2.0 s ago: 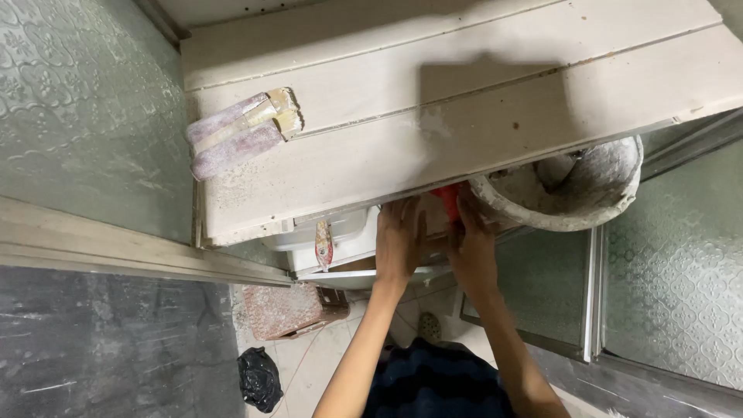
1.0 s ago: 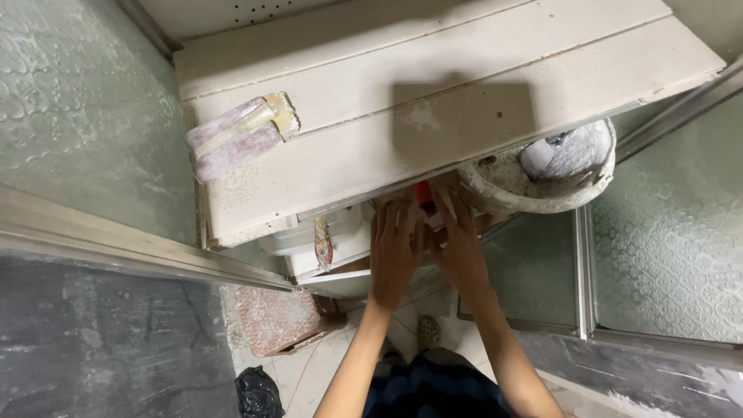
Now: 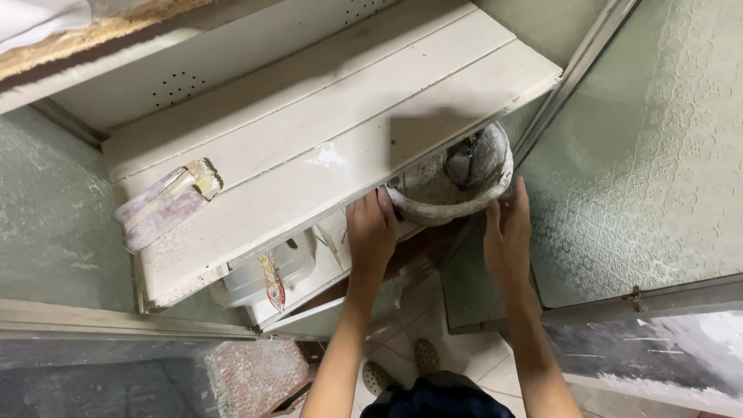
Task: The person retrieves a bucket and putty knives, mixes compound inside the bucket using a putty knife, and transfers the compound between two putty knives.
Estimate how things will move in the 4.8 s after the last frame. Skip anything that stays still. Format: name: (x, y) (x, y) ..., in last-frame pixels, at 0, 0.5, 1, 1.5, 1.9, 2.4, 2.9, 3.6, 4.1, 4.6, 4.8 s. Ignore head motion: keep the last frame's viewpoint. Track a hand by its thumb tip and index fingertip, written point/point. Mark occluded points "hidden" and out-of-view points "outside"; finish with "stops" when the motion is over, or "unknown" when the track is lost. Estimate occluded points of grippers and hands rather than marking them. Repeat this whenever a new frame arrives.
white plaster-crusted bucket: (453, 179) (455, 187) (454, 216) (452, 257) (431, 268) (393, 354) (407, 380) (408, 358) (409, 353) stops
putty knife with black and yellow handle: (462, 160) (462, 160) (462, 160) (462, 160) (462, 160) (462, 160) (462, 160) (462, 160) (462, 160) (386, 334) (386, 336)
wide dark red scraper: hidden (340, 400) (340, 400) (340, 400) (340, 400) (340, 400) (340, 400) (340, 400) (340, 400) (328, 330) (325, 329)
left hand: (386, 192)/(380, 186) (398, 194)/(382, 188) (398, 240)/(379, 219) (385, 284)/(371, 249) (371, 316)/(348, 285) outside/(311, 407) outside/(347, 408) (382, 381)/(366, 370) (382, 372)/(373, 366) (380, 359)/(373, 348) (373, 357)/(369, 352)
right hand: (493, 201)/(521, 175) (483, 206)/(518, 180) (485, 255)/(522, 227) (478, 317)/(521, 297) (470, 334)/(506, 301) (431, 416)/(449, 366) (434, 414)/(453, 372) (422, 379)/(433, 353) (419, 350)/(420, 329) (406, 343)/(405, 329) (404, 344)/(402, 336)

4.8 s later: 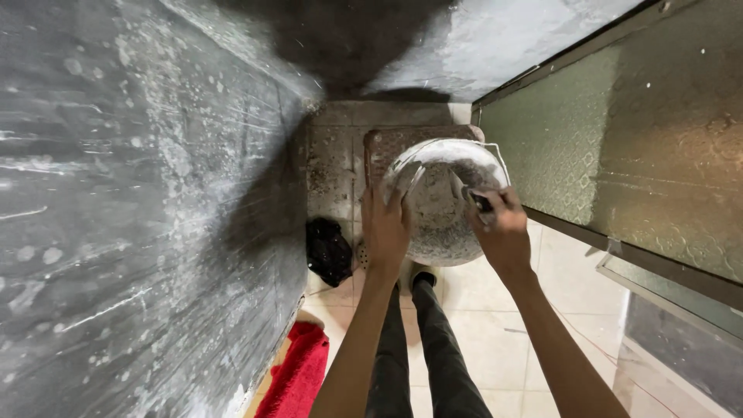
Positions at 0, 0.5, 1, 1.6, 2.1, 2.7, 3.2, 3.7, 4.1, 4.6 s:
putty knife with black and yellow handle: (471, 196) (486, 219) (473, 223) (454, 219) (445, 212) (446, 212) (447, 212) (448, 220) (445, 216) (440, 220)
wide dark red scraper: (406, 183) (368, 140) (386, 142) (385, 149) stops
left hand: (403, 202)/(398, 188) (346, 154)/(346, 152) (378, 162)/(372, 154) (397, 182)/(388, 174) (396, 185)/(388, 178) (393, 186)/(385, 174) stops
right hand: (473, 207)/(479, 193) (498, 240)/(511, 236) (480, 239)/(489, 227) (474, 233)/(475, 235) (452, 224)/(453, 214) (455, 225)/(458, 219) (454, 225)/(458, 222) (455, 226)/(457, 225) (450, 227)/(450, 226) (443, 230)/(446, 228)

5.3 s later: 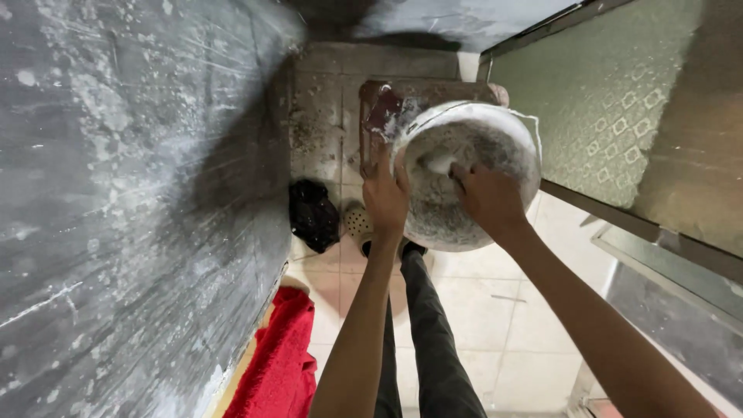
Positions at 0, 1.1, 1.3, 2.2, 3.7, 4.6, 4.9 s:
white plaster-crusted bucket: (466, 175) (469, 159) (466, 168) (464, 167) (476, 163) (469, 167) (465, 172)
putty knife with black and yellow handle: (447, 170) (439, 158) (441, 175) (439, 177) (448, 177) (438, 171) (464, 188)
right hand: (459, 186)/(455, 170) (452, 179)/(446, 165) (457, 188)/(453, 179) (457, 196)/(449, 186) (464, 190)/(456, 183) (453, 194)/(451, 184) (488, 203)/(488, 204)

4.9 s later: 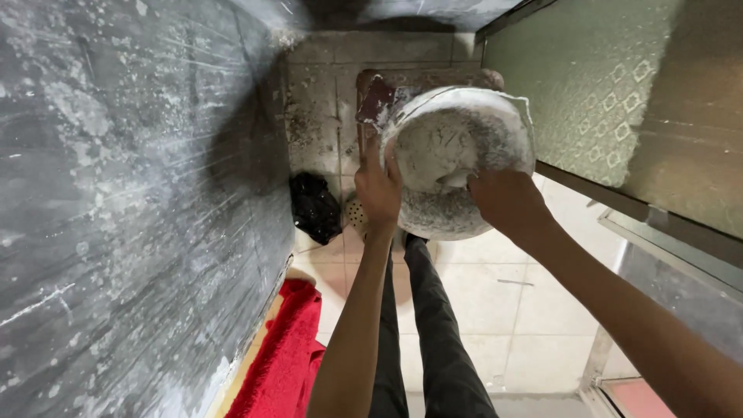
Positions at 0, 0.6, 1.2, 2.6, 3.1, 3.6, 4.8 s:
putty knife with black and yellow handle: (460, 179) (444, 177) (452, 176) (455, 186) (449, 194) (449, 183) (471, 170)
right hand: (485, 193)/(485, 194) (462, 186)/(457, 184) (467, 183)/(462, 173) (465, 198)/(471, 198) (462, 202)/(460, 197) (461, 189)/(459, 186) (483, 185)/(488, 184)

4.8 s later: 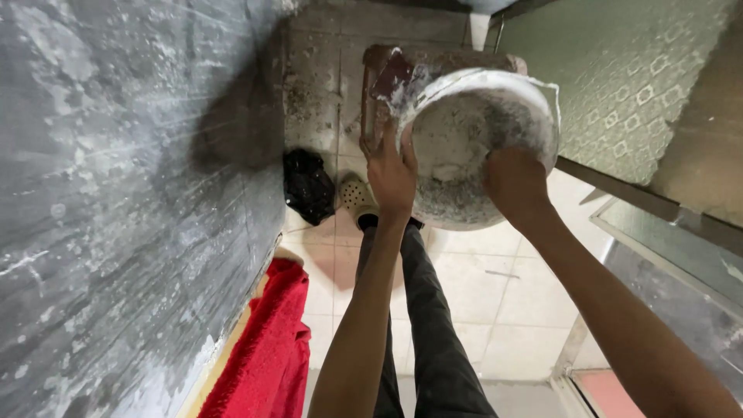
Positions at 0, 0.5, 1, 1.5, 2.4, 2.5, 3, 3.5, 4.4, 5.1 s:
putty knife with black and yellow handle: (481, 158) (479, 178) (478, 158) (491, 159) (485, 140) (478, 144) (489, 153) (473, 176) (484, 147) (460, 168)
left hand: (405, 133)/(392, 118) (413, 128)/(402, 113) (412, 123)/(397, 111) (410, 127)/(397, 114) (412, 127)/(397, 116) (411, 126)/(398, 115) (412, 125)/(400, 113) (414, 122)/(404, 108) (410, 128)/(397, 115) (410, 124)/(394, 108)
right hand: (492, 175)/(496, 174) (483, 187)/(490, 193) (483, 175)/(490, 179) (496, 166)/(502, 171) (501, 158)/(505, 162) (494, 165)/(495, 167) (492, 163)/(498, 159) (483, 186)/(489, 190) (483, 153)/(489, 150) (468, 180)/(470, 175)

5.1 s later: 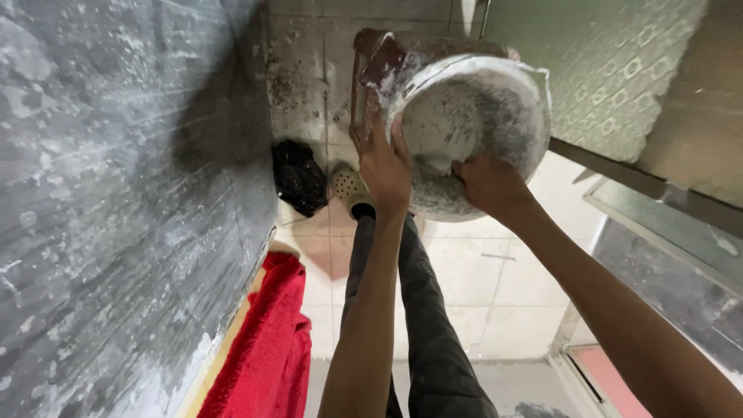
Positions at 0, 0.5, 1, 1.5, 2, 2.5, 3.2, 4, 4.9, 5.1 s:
putty knife with black and yellow handle: (448, 166) (446, 166) (447, 165) (449, 166) (448, 169) (452, 173) (455, 153) (459, 161) (457, 143) (441, 163)
right hand: (457, 178)/(459, 173) (455, 182)/(457, 174) (454, 176)/(456, 168) (461, 177)/(461, 170) (460, 179)/(456, 167) (468, 185)/(459, 171) (461, 164)/(462, 154) (461, 168)/(456, 156) (462, 155)/(461, 148) (442, 173)/(445, 168)

